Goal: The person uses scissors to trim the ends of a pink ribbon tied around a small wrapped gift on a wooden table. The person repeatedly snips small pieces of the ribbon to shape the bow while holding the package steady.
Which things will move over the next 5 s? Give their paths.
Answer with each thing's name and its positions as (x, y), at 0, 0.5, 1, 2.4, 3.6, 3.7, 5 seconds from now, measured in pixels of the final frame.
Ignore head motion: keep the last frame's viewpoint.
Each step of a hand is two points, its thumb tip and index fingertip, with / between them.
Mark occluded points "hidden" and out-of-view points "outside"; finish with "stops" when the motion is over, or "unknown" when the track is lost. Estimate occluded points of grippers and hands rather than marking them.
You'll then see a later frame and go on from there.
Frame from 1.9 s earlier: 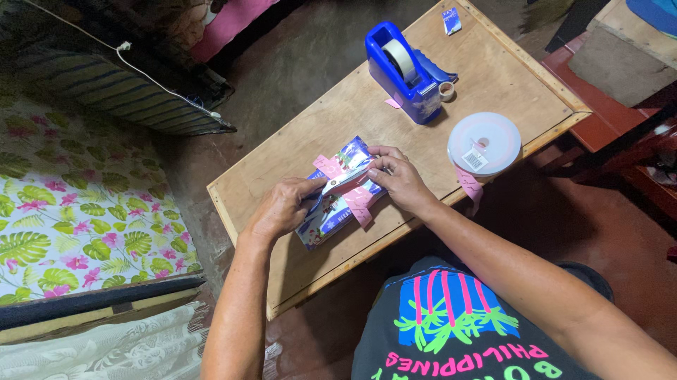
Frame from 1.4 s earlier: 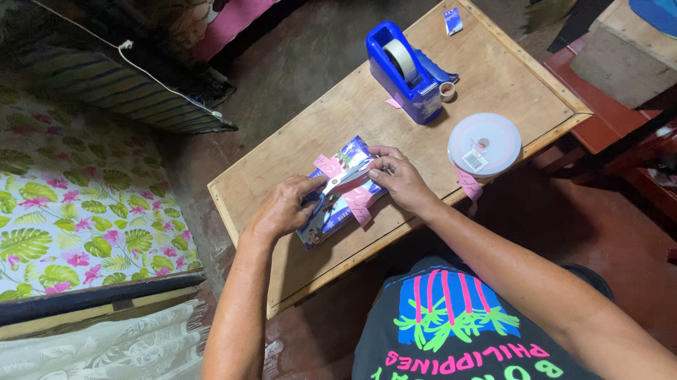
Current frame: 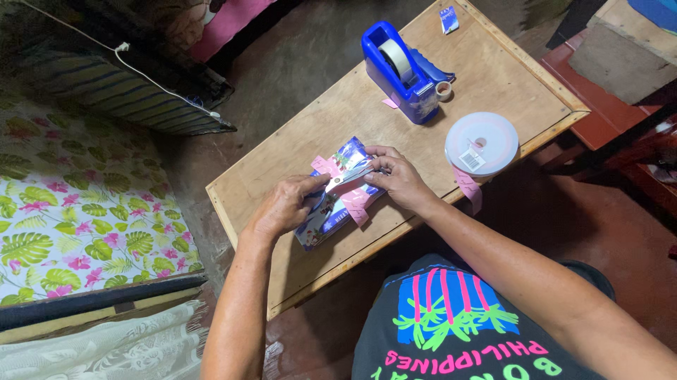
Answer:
blue-handled scissors: (332, 184) (316, 184) (250, 211) (279, 216) (387, 248) (387, 249) (381, 241)
wrapped gift with pink ribbon: (338, 194) (340, 194) (335, 190) (329, 184) stops
left hand: (309, 200)/(328, 175) (311, 194)/(320, 171) (266, 219)/(247, 207) (290, 213)/(280, 207) (400, 257)/(396, 238) (399, 258)/(396, 239) (390, 247)/(388, 231)
right hand: (366, 178)/(365, 175) (367, 178)/(366, 173) (386, 175)/(387, 171) (375, 161)/(369, 153) (365, 186)/(359, 175) stops

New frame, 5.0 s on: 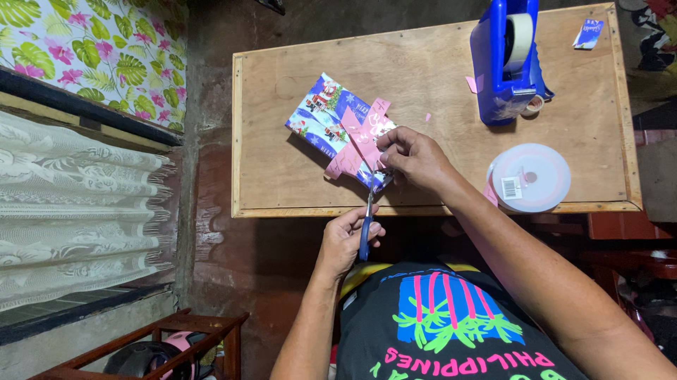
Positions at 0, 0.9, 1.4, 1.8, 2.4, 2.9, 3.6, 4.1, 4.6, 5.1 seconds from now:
blue-handled scissors: (368, 215) (367, 216) (367, 217) (370, 214) (370, 214) (371, 213) (371, 213) (372, 213) (373, 215) (334, 198)
wrapped gift with pink ribbon: (344, 133) (345, 133) (347, 133) (350, 134) (350, 134) (351, 133) (351, 133) (352, 133) (351, 134) (359, 132)
left hand: (376, 224)/(377, 209) (375, 228)/(375, 210) (369, 228)/(379, 212) (372, 225)/(382, 210) (373, 226)/(382, 211) (374, 226)/(381, 211) (375, 227)/(383, 212) (374, 227)/(382, 213) (374, 232)/(384, 214) (342, 208)/(342, 186)
right hand: (384, 157)/(381, 148) (384, 159)/(380, 148) (386, 152)/(381, 143) (388, 153)/(384, 144) (390, 153)/(385, 145) (390, 151)/(385, 145) (388, 155)/(386, 145) (389, 154)/(386, 145) (389, 155)/(387, 145) (405, 146)/(403, 138)

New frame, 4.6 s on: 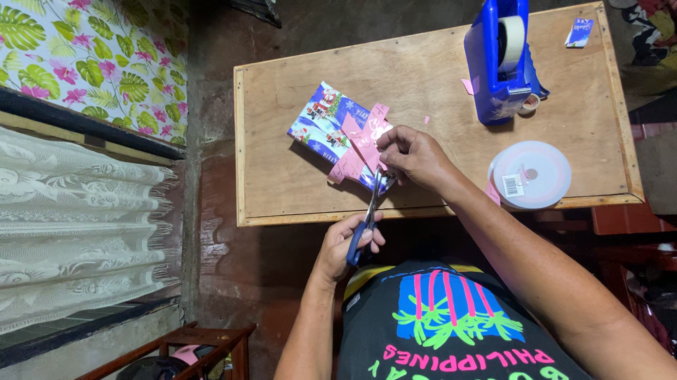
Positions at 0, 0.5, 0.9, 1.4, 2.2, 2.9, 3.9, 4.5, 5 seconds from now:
blue-handled scissors: (369, 216) (331, 201) (321, 170) (288, 151) (368, 230) (359, 227) (347, 221) (350, 221) (363, 230)
left hand: (371, 233)/(381, 215) (339, 211)/(338, 189) (331, 173)/(323, 157) (300, 151)/(289, 138) (379, 240)/(377, 223) (371, 234)/(371, 218) (352, 228)/(358, 212) (356, 227)/(362, 212) (374, 238)/(375, 223)
right hand: (383, 156)/(380, 147) (398, 147)/(396, 139) (407, 142)/(410, 132) (373, 165)/(372, 157) (369, 160)/(363, 163) (362, 170)/(361, 171) (363, 174)/(361, 178) (360, 170)/(355, 166) (361, 170)/(353, 167)

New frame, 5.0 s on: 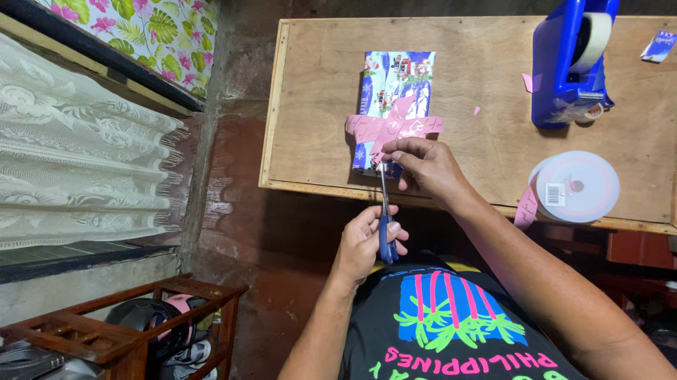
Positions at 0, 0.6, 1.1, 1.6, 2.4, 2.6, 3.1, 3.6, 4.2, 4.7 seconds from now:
blue-handled scissors: (385, 214) (384, 210) (387, 207) (390, 208) (388, 209) (388, 209) (388, 208) (388, 209) (387, 209) (365, 214)
left hand: (396, 224)/(397, 210) (395, 217)/(396, 203) (400, 215)/(399, 201) (402, 215)/(399, 201) (400, 215)/(398, 204) (400, 215)/(398, 203) (400, 214)/(397, 202) (399, 214)/(396, 202) (397, 215)/(395, 203) (372, 222)/(376, 203)

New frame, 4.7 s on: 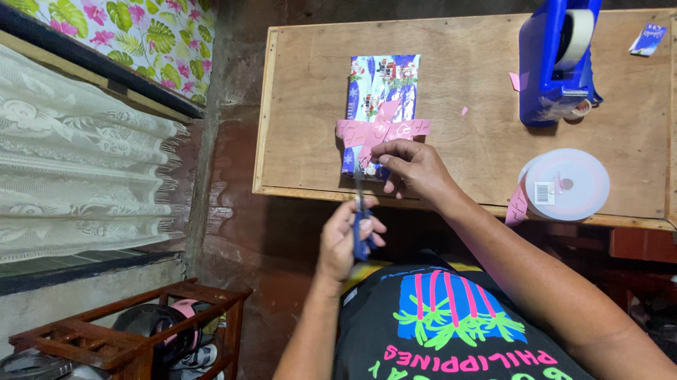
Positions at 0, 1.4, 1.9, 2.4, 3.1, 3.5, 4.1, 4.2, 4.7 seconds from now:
blue-handled scissors: (361, 214) (327, 182) (327, 180) (329, 180) (323, 181) (316, 161) stops
left hand: (368, 222)/(372, 203) (322, 190)/(332, 184) (321, 187)/(332, 183) (323, 188)/(334, 183) (315, 191)/(329, 183) (316, 173)/(318, 160) (341, 171)/(342, 166) (361, 177)/(363, 176) (373, 161)/(372, 169)

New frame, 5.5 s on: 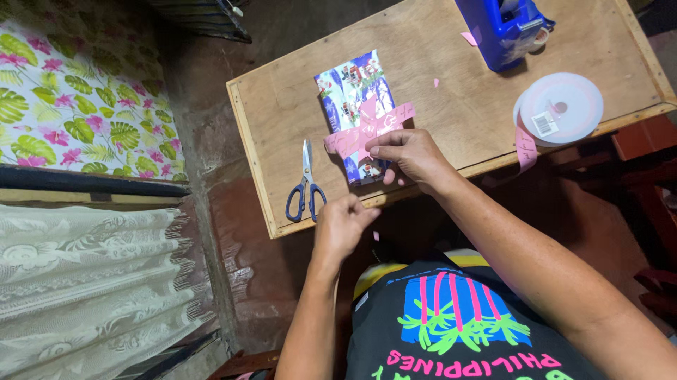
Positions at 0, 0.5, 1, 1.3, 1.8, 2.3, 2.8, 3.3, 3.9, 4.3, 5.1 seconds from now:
left hand: (375, 206)/(364, 210) (355, 166)/(355, 154) (357, 156)/(355, 152) (350, 160)/(349, 150) (364, 157)/(360, 153) (362, 157)/(361, 156) (360, 159)/(361, 159) (350, 151)/(352, 148) (308, 196)/(293, 184) (311, 204)/(297, 182) (321, 198)/(321, 179)
right hand: (375, 151)/(370, 149) (379, 150)/(370, 148) (371, 159)/(373, 147) (369, 152)/(373, 145) (370, 153)/(373, 146) (370, 157)/(374, 148) (372, 159)/(375, 153) (372, 159)/(375, 152) (382, 154)/(380, 142) stops

